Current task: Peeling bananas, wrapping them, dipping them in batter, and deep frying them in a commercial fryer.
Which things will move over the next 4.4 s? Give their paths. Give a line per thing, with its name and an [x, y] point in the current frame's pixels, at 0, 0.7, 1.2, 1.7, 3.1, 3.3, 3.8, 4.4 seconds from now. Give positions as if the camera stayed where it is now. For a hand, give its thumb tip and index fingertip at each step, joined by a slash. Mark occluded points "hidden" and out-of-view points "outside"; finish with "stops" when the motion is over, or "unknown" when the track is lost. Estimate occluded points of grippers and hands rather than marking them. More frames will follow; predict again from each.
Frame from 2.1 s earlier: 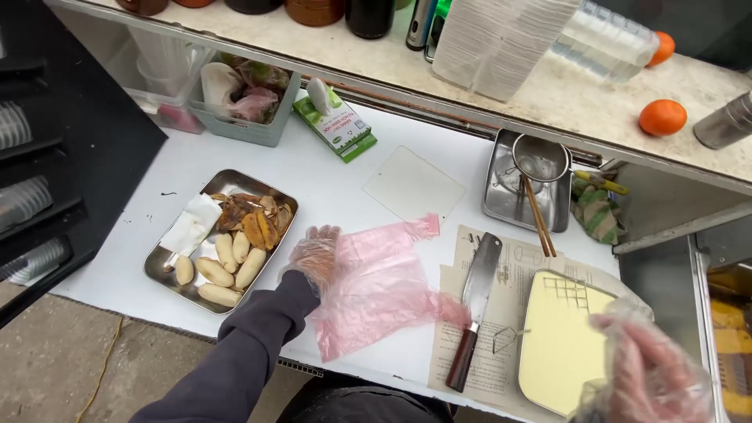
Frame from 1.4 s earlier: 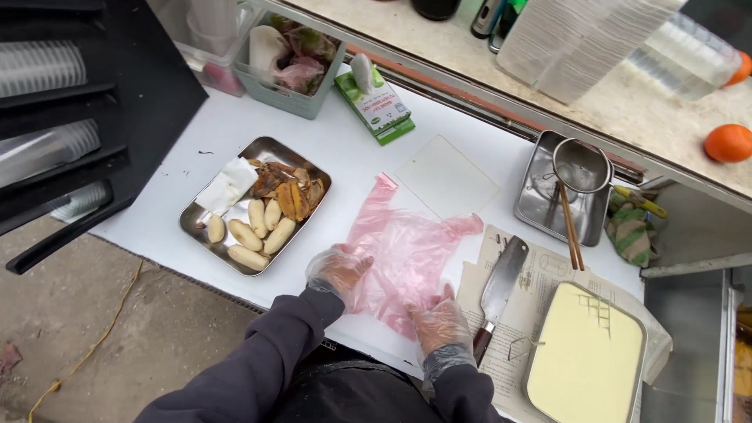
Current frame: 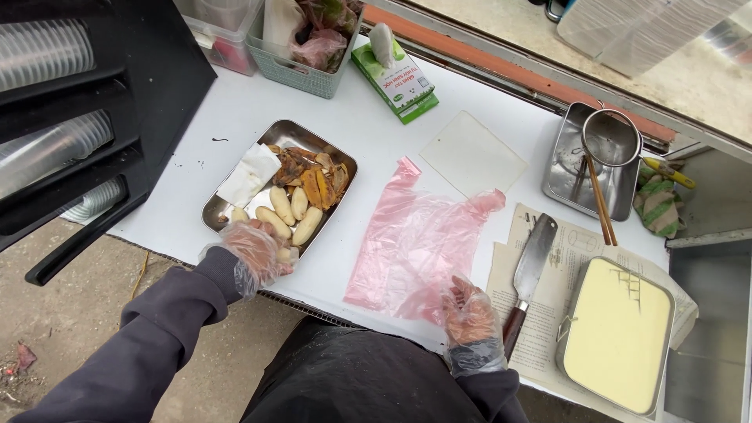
pink plastic bag: [417, 249] [423, 244] [423, 249] [413, 268] [415, 255] [413, 254] [419, 249] [426, 245]
peeled banana: [280, 254] [448, 280] [464, 292] [464, 292] [417, 285] [411, 281] [423, 268] [419, 274]
left hand: [284, 253]/[274, 243] [430, 302]/[418, 272] [389, 314]/[385, 273] [342, 316]/[355, 285] [364, 268]/[366, 257] [353, 259]/[349, 253] [376, 248]/[361, 241] [445, 147]/[430, 150]
right hand: [443, 303]/[452, 279] [426, 335]/[446, 312] [458, 313]/[473, 301] [448, 357]/[440, 341] [438, 317]/[439, 287] [447, 308]/[454, 304] [452, 283]/[464, 294] [473, 219]/[483, 200]

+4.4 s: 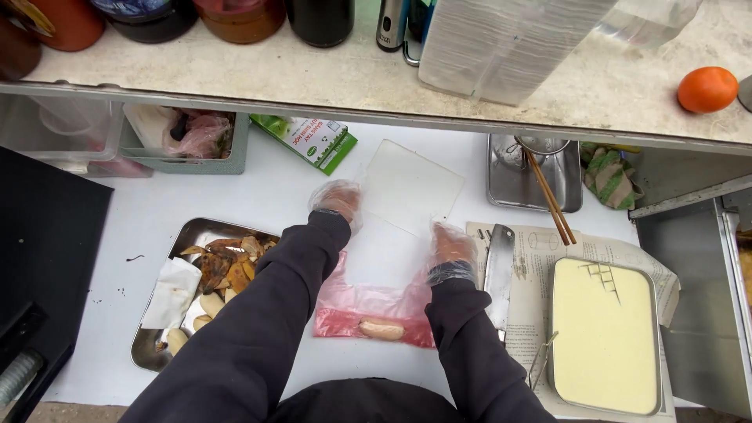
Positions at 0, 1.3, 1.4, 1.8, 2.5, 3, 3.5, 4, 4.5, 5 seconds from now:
clear square plastic plate: [408, 190] [384, 310] [382, 308] [387, 310] [386, 317] [387, 319] [387, 317] [386, 324] [383, 324] [381, 320]
left hand: [372, 188]/[361, 190] [369, 288]/[354, 259] [369, 285]/[354, 257] [370, 284]/[356, 253] [372, 290]/[363, 263] [394, 302]/[387, 271] [398, 291]/[388, 259] [397, 301]/[390, 267] [394, 295]/[389, 264] [388, 291]/[386, 261]
right hand: [428, 245]/[432, 221] [401, 298]/[416, 270] [400, 295]/[415, 266] [399, 299]/[417, 266] [396, 294]/[412, 264] [388, 301]/[407, 268] [387, 304]/[409, 264] [391, 306]/[409, 269] [474, 340]/[470, 319] [402, 358]/[428, 363]

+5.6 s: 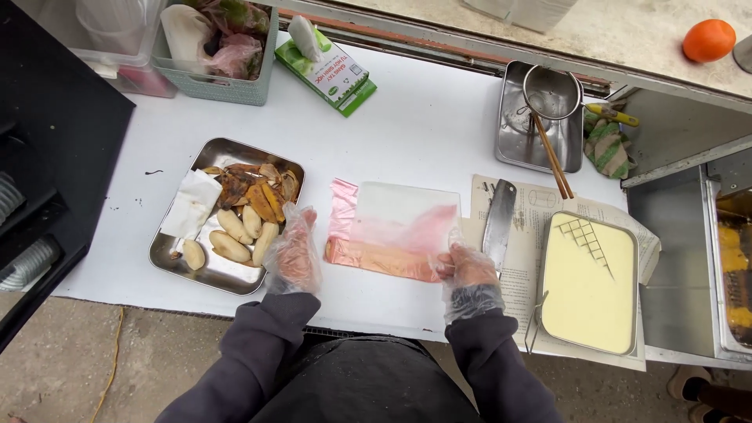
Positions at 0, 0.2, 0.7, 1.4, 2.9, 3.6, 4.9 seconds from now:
pink plastic bag: [385, 239] [385, 239] [364, 233] [389, 247] [393, 248] [383, 246] [425, 258]
peeled banana: [383, 260] [383, 260] [363, 254] [369, 253] [380, 245] [380, 245] hidden
clear square plastic plate: [407, 223] [417, 164] [423, 131] stops
cleaver with dark wooden handle: [496, 241] [496, 241] [496, 241] [496, 241] [496, 241] [495, 242] [407, 298]
left hand: [314, 210]/[313, 215] [316, 248]/[324, 244] [349, 268]/[352, 273] [361, 242]/[362, 233] [358, 230]/[349, 227] [345, 230]/[324, 224] [426, 247]/[427, 215]
right hand: [449, 245]/[447, 247] [429, 226]/[436, 214] [374, 241]/[382, 244] [409, 252]/[417, 247] [397, 268]/[405, 235] [468, 295]/[486, 302] [393, 334]/[414, 307]

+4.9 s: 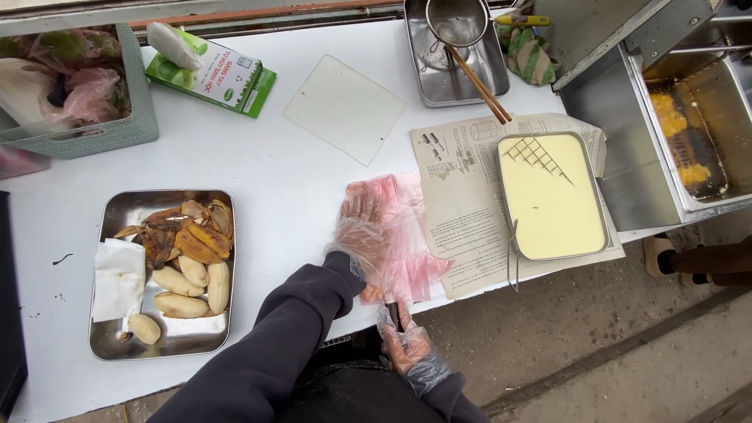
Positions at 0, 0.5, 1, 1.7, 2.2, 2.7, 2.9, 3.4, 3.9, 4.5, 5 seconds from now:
pink plastic bag: [395, 239] [391, 236] [386, 235] [349, 237] [348, 225] stops
peeled banana: hidden [365, 224] [379, 243] [373, 238] [602, 184] [716, 178] [689, 181] [634, 182] [592, 164] [570, 177] [602, 184]
cleaver with dark wooden handle: [389, 288] [391, 291] [390, 276] [388, 252] [602, 238] [713, 216] [696, 213] [645, 212] [602, 218] [595, 221] [617, 223]
wire dipping rack with handle: [515, 231] [515, 231] [515, 231] [515, 231] [515, 231] [515, 231] [511, 199] [517, 182] stops
left hand: [391, 229]/[380, 197] [387, 260]/[389, 230] [365, 222]/[364, 195] [302, 228]/[287, 212] [315, 179]/[277, 166] [557, 212]/[548, 230] [538, 189]/[539, 183] [544, 157]/[529, 140] [628, 171]/[605, 140] [590, 181]/[569, 154] [622, 189]/[598, 154]
right hand: [387, 330]/[399, 294] [425, 286]/[416, 275] [352, 275]/[368, 260] [400, 326]/[414, 285] [560, 312]/[550, 309] [691, 293]/[669, 260] [691, 290]/[665, 263] [652, 282]/[636, 256] [608, 275]/[597, 252] [611, 285]/[596, 264] [628, 296]/[620, 272]

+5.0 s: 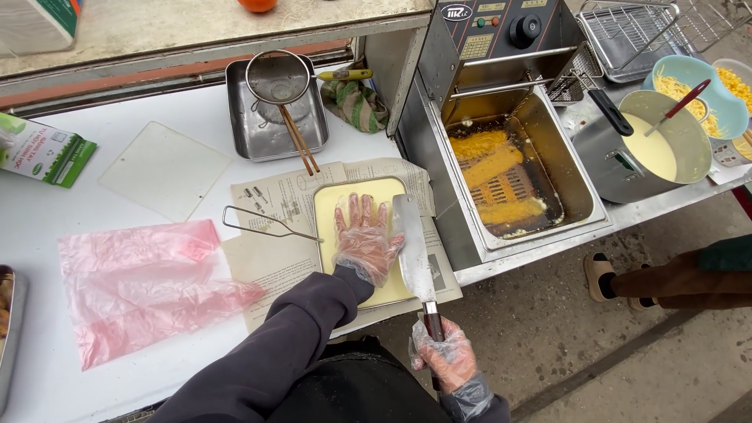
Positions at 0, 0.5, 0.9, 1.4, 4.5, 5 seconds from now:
cleaver with dark wooden handle: [418, 268] [439, 264] [438, 256] [451, 261] [267, 249] [267, 249]
wire dipping rack with handle: [295, 233] [295, 233] [302, 232] [310, 230] [302, 228] [309, 234]
pair of wooden chopsticks: [298, 140] [298, 140] [298, 140] [298, 140] [434, 184] [442, 209]
left hand: [400, 236]/[381, 201] [339, 229]/[306, 181] [237, 243]/[258, 220] [269, 167]/[283, 181] [257, 286]/[277, 270] [268, 210]/[272, 209]
right hand: [420, 348]/[430, 320] [433, 340]/[438, 318] [432, 335]/[439, 312] [437, 330]/[442, 319] [446, 174]/[430, 172] [451, 215]/[448, 198]

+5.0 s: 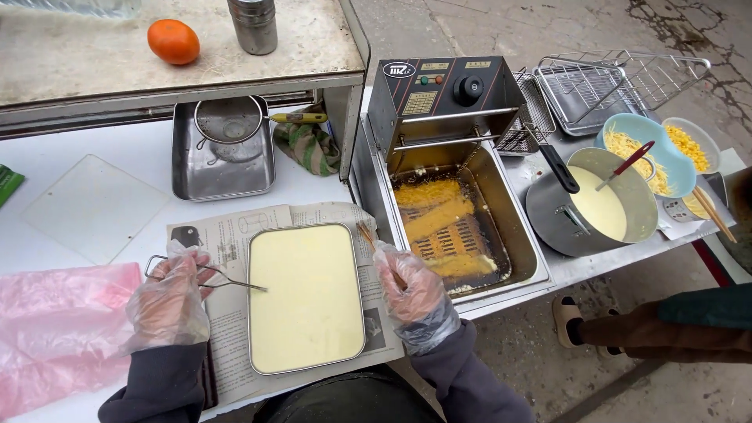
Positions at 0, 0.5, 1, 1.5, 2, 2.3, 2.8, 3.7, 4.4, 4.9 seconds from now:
wire dipping rack with handle: [235, 282] [233, 298] stops
pair of wooden chopsticks: [383, 258] [452, 255] [525, 251] [492, 249] [490, 244] [497, 249] [488, 242] [499, 212] [497, 217] [484, 212]
left hand: [188, 257]/[196, 255] [180, 284]/[187, 278] [181, 282]/[190, 279] [185, 280]/[192, 278] [187, 274]/[193, 283] [188, 281]/[197, 281] [191, 278]/[193, 282] [186, 280]/[194, 281] [183, 278]/[195, 282] [191, 276]/[195, 284]
right hand: [381, 271]/[380, 252] [369, 255]/[369, 243] [530, 251]/[523, 242] [496, 238]/[494, 241] [498, 236]/[497, 239] [507, 245]/[502, 244] [499, 236]/[490, 237] [505, 198]/[500, 206] [502, 206]/[501, 211] [488, 200]/[495, 204]

